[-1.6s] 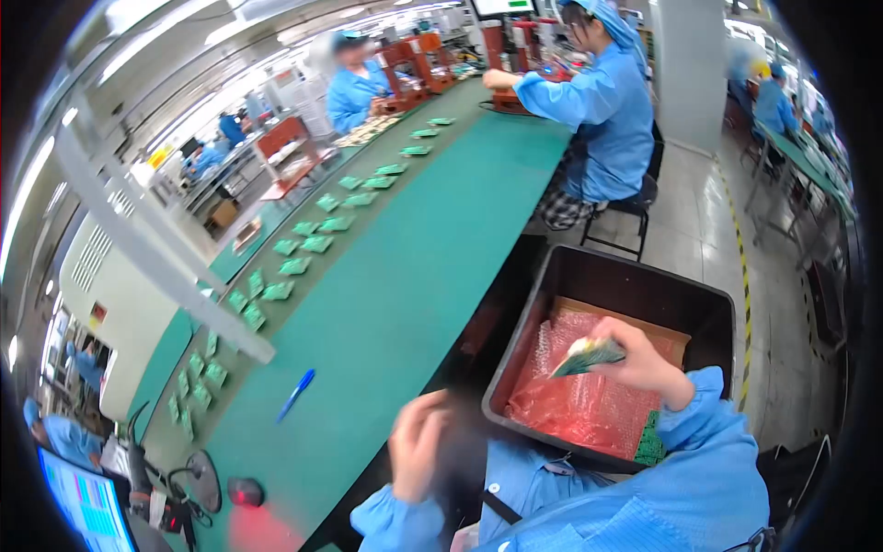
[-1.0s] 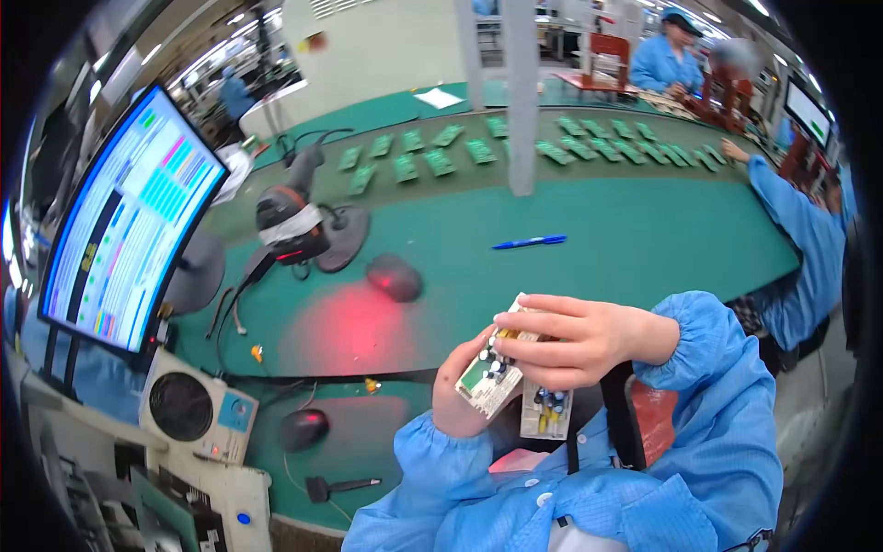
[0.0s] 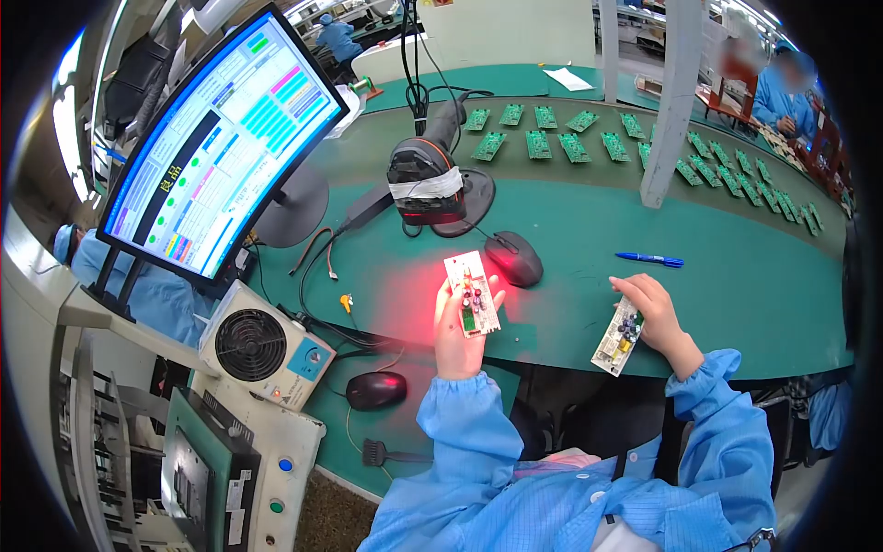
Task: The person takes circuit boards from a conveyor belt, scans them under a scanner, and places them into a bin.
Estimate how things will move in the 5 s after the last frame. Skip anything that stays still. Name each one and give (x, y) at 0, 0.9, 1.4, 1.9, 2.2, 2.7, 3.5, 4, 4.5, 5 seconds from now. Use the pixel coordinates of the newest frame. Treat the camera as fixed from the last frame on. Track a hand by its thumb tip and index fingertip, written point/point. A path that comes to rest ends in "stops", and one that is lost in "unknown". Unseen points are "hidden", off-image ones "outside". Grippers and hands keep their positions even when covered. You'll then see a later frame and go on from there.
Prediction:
green and cream circuit board: (472, 293) (462, 298) (463, 298) (556, 341) (537, 341) (491, 328) (492, 296) (497, 301) (512, 298) (576, 164)
green and cream circuit board: (620, 335) (616, 335) (615, 335) (601, 304) (562, 279) (546, 267) (464, 269) (464, 270) (481, 261) (563, 133)
left hand: (456, 289)/(463, 268) (449, 297)/(452, 275) (450, 298)/(454, 277) (552, 350)/(565, 311) (541, 356)/(549, 320) (497, 341)/(497, 298) (496, 299)/(491, 277) (502, 307)/(495, 280) (520, 303)/(516, 278) (585, 163)/(579, 156)
right hand: (621, 306)/(616, 280) (615, 310)/(614, 285) (615, 312)/(612, 287) (605, 273)/(585, 242) (582, 251)/(553, 226) (570, 247)/(562, 245) (514, 284)/(512, 277) (516, 288)/(516, 281) (559, 268)/(556, 264) (560, 291)/(559, 284)

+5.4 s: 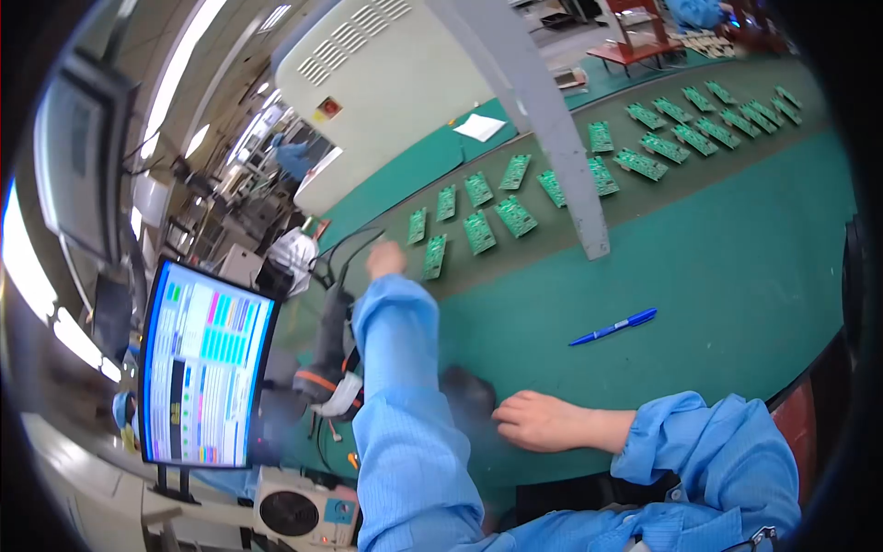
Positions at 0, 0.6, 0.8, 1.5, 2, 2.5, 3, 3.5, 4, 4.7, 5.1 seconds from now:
green and cream circuit board: (442, 265) (401, 259) (412, 262) (402, 261) stops
green and cream circuit board: (418, 264) (401, 259) (397, 258) (387, 260) (381, 261) hidden hidden hidden hidden hidden hidden
left hand: (399, 259)/(391, 251) (396, 276)/(395, 270) (402, 269)/(406, 264) (389, 249)/(379, 250) (399, 264)/(398, 256) (400, 236)/(394, 235) (488, 253)/(483, 252) (710, 468)/(720, 452) (704, 501)/(714, 490) (690, 515)/(708, 498) (760, 492)/(759, 494)
right hand: (514, 436)/(513, 430) (519, 436)/(509, 427) (520, 436)/(510, 427) (516, 429)/(514, 424) (517, 430)/(509, 425) (514, 431)/(507, 425) (596, 510)/(600, 503) (746, 539)/(763, 533) outside/(744, 541) outside unknown

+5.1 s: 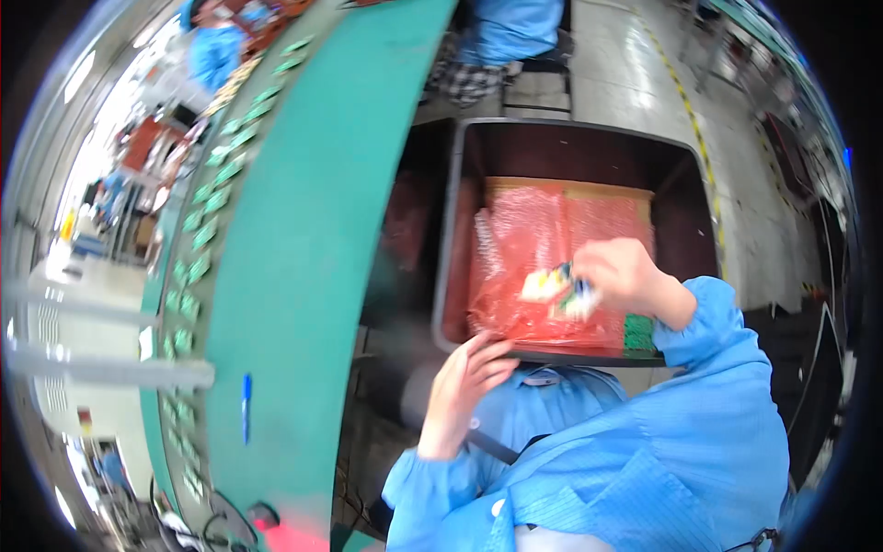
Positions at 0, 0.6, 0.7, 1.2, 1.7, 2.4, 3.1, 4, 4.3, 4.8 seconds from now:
green and cream circuit board: (548, 284) (266, 535) (260, 550) outside outside outside (285, 487) outside outside outside
green and cream circuit board: (579, 297) (259, 472) (245, 480) (275, 502) (289, 482) (299, 468) (280, 459) (288, 482) (284, 465) (284, 465)
left hand: (462, 354)/(493, 338) (311, 512)/(290, 503) (295, 528)/(270, 518) outside outside outside (268, 466)/(258, 466) outside/(243, 548) outside outside
right hand: (583, 290)/(584, 275) (270, 482)/(252, 473) (265, 503)/(247, 494) (292, 533)/(282, 525) (298, 520)/(288, 508) (294, 517)/(286, 507) (265, 512)/(244, 512) (276, 529)/(259, 537) (275, 520)/(264, 527) (280, 518)/(272, 524)

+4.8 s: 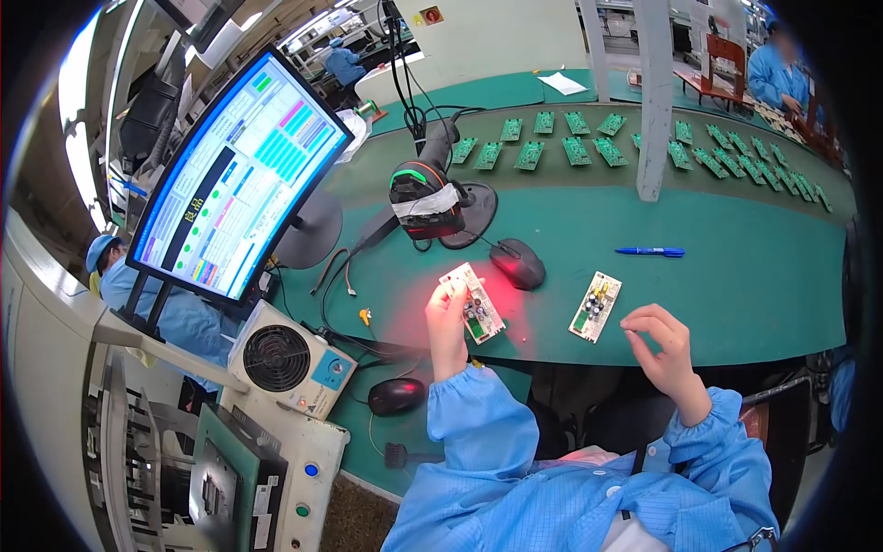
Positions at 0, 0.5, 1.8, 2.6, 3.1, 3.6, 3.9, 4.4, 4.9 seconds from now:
green and cream circuit board: (472, 304) (485, 301) (575, 281) (565, 291) stops
left hand: (460, 285)/(467, 274) (473, 282)/(479, 271) (574, 273)/(562, 265) unknown
right hand: (633, 334)/(631, 329) (615, 347)/(618, 334) (652, 366)/(657, 344) unknown

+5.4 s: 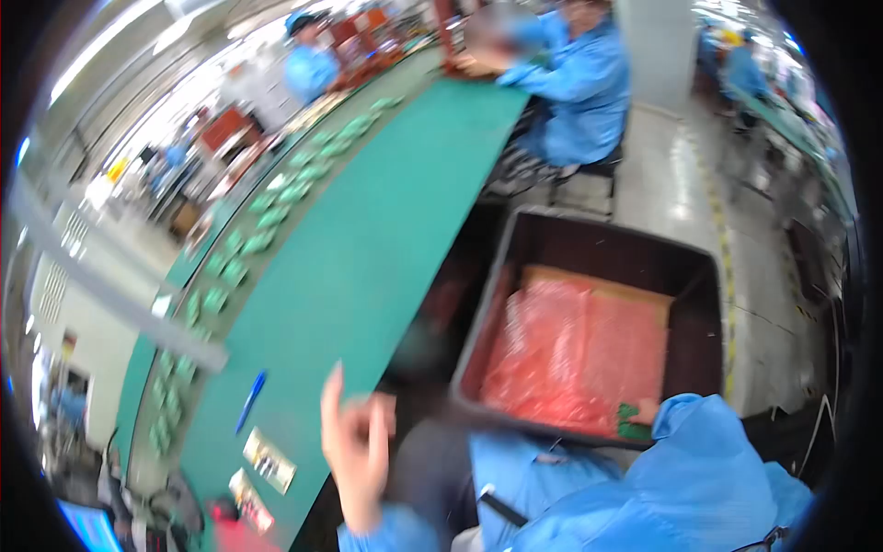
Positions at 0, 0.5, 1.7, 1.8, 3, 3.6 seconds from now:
green and cream circuit board: (629, 415) (632, 404) (472, 439) (470, 441) (231, 540) outside
green and cream circuit board: (635, 431) (635, 421) (513, 407) (517, 407) (208, 479) outside
left hand: (370, 400)/(331, 363) (409, 315)/(399, 295) (469, 441)/(459, 423) (467, 443)/(456, 423) (265, 550)/outside outside
right hand: (630, 422)/(636, 411) (629, 412)/(640, 401) (502, 418)/(508, 394) (504, 416)/(511, 391) (224, 502)/(223, 487) outside/(225, 551)

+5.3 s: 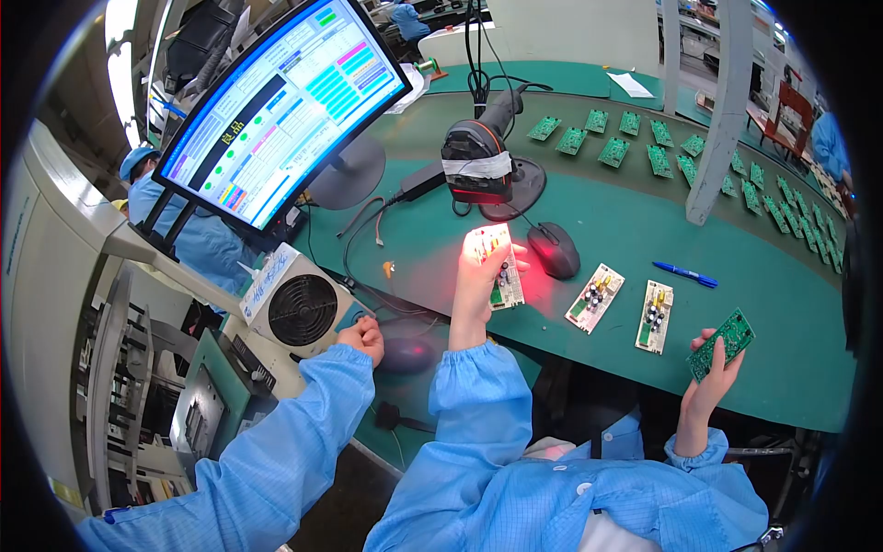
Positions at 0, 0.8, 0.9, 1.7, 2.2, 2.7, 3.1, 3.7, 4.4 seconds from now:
green and cream circuit board: (494, 266) (554, 333) (550, 328) (484, 306) (479, 307) (476, 306) (476, 305) (480, 306) (619, 268)
green and cream circuit board: hidden (618, 306) (609, 303) (535, 237) (528, 230) (519, 237) (520, 247) (528, 249) (656, 260)
left hand: (506, 240)/(502, 234) (276, 309)/(269, 260) (286, 304)/(274, 255) (261, 310)/(241, 252) (461, 285)/(470, 274) (460, 284)/(468, 274) (460, 285)/(467, 274) (471, 284)/(474, 272) (642, 247)/(620, 235)

